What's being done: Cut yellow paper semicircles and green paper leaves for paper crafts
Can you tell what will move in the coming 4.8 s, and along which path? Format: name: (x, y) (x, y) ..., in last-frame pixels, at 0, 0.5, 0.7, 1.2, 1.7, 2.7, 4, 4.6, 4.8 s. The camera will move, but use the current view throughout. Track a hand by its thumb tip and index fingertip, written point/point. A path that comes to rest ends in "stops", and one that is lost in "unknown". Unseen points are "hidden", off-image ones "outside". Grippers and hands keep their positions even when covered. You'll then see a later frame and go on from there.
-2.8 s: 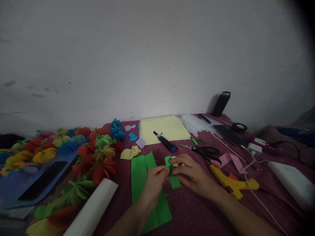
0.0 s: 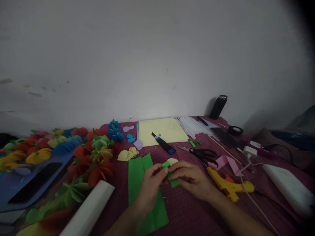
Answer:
green paper strip: (170, 174) (169, 172) (170, 175) (169, 177) (171, 173) (170, 175) (167, 168) stops
left hand: (167, 167)/(167, 172) (165, 167)/(165, 174) (167, 167)/(167, 171) (164, 163)/(163, 175) (171, 173)/(173, 170) (166, 165)/(167, 176) (168, 168)/(166, 175) (171, 169)/(167, 176) (168, 165)/(166, 169)
right hand: (177, 178)/(172, 180) (172, 172)/(172, 172) (170, 173)/(175, 180) (169, 175)/(175, 184) (175, 172)/(176, 182) (171, 173)/(174, 183) (170, 173)/(172, 178) (171, 168)/(173, 177) (171, 169)/(175, 179)

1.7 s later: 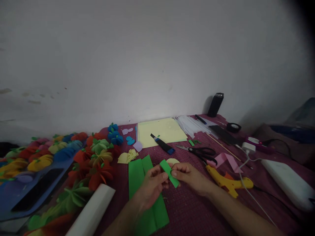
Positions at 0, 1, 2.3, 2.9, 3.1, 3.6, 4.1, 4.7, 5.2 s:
green paper strip: (169, 173) (168, 175) (166, 168) (168, 169) (168, 169) (168, 177) (170, 173) (168, 182) (168, 177)
left hand: (169, 174)/(171, 171) (164, 166)/(166, 176) (167, 168)/(165, 175) (169, 169)/(166, 176) (166, 166)/(165, 170) (163, 164)/(166, 168) (162, 164)/(166, 165) (165, 166)/(168, 169) (163, 164)/(166, 165)
right hand: (173, 172)/(175, 182) (169, 173)/(173, 183) (169, 173)/(171, 179) (170, 168)/(172, 177) (170, 169)/(174, 179) (169, 174)/(175, 184) (171, 170)/(178, 180) (166, 179)/(175, 187) (166, 175)/(173, 184)

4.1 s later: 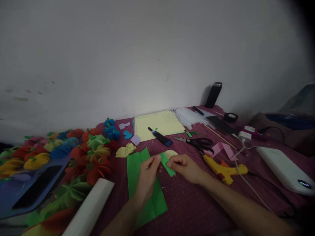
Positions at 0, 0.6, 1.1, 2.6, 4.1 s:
green paper strip: (167, 165) (165, 173) (166, 168) (163, 161) (164, 172)
left hand: (159, 156)/(163, 157) (162, 158)/(165, 161) (160, 156)/(163, 157) (156, 155)/(160, 154) (160, 157)/(162, 163)
right hand: (168, 162)/(176, 171) (163, 171)/(172, 177) (164, 167)/(170, 175) (165, 174)/(167, 175) (168, 166)/(164, 158)

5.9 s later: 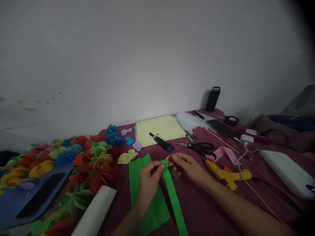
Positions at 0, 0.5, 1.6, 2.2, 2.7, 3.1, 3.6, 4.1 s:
green paper strip: (173, 195) (175, 193) (162, 178) (164, 182) (171, 188) stops
small green paper leaf: (175, 174) (175, 174) (175, 174) (174, 170) (170, 161) stops
left hand: (164, 166)/(166, 167) (177, 180)/(176, 175) (164, 165)/(163, 168) (162, 164)/(163, 167) (168, 168)/(171, 173) (169, 169)/(172, 171) (171, 171)/(171, 177) (170, 171)/(171, 178)
right hand: (172, 158)/(168, 162) (175, 154)/(174, 158) (173, 160)/(172, 164) (175, 168)/(172, 169) (172, 164)/(173, 164) (171, 164)/(173, 165) (172, 163)/(174, 155) (173, 161)/(173, 154)

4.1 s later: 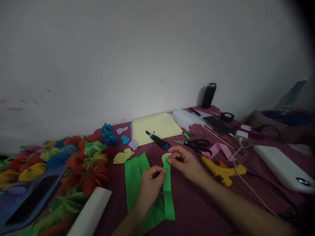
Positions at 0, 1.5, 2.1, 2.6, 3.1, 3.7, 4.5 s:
green paper strip: (168, 189) (166, 183) (165, 189) (169, 171) (170, 173) (156, 167) (156, 181)
small green paper leaf: (168, 160) (173, 150) hidden hidden hidden hidden (167, 168)
left hand: (167, 170)/(167, 177) (171, 173)/(172, 173) (164, 166)/(169, 171) (174, 175)/(174, 177) (170, 172)/(172, 177) (155, 160)/(154, 169) (147, 156)/(150, 155)
right hand: (169, 160)/(169, 153) (174, 150)/(173, 150) (165, 169)/(163, 169) (172, 151)/(176, 157) (170, 153)/(174, 158) (163, 184)/(163, 185) (166, 195)/(165, 194)

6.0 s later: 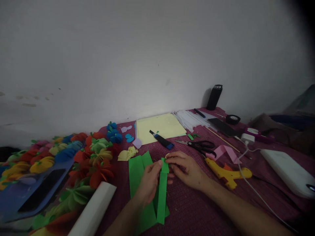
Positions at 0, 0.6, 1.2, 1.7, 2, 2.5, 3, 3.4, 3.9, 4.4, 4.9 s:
green paper strip: (162, 191) (164, 197) (164, 197) (168, 191) (170, 190) (170, 190) (169, 190) (169, 188) (172, 183) (170, 178) (169, 178)
left hand: (164, 162)/(169, 165) (171, 167)/(172, 171) (167, 165)/(168, 170) (169, 167)/(168, 172) (170, 168)/(168, 173) (168, 168)/(167, 173) (164, 163)/(165, 172) (166, 164)/(168, 171) (170, 167)/(171, 175) (169, 166)/(171, 177) (167, 166)/(168, 178)
right hand: (174, 166)/(165, 163) (170, 164)/(173, 169) (168, 166)/(171, 170) (169, 166)/(175, 171) (170, 166)/(173, 168) (170, 167)/(171, 168) (172, 170)/(167, 170) (171, 165)/(168, 164) (171, 161)/(175, 167) (170, 159)/(170, 161) (169, 165)/(172, 171)

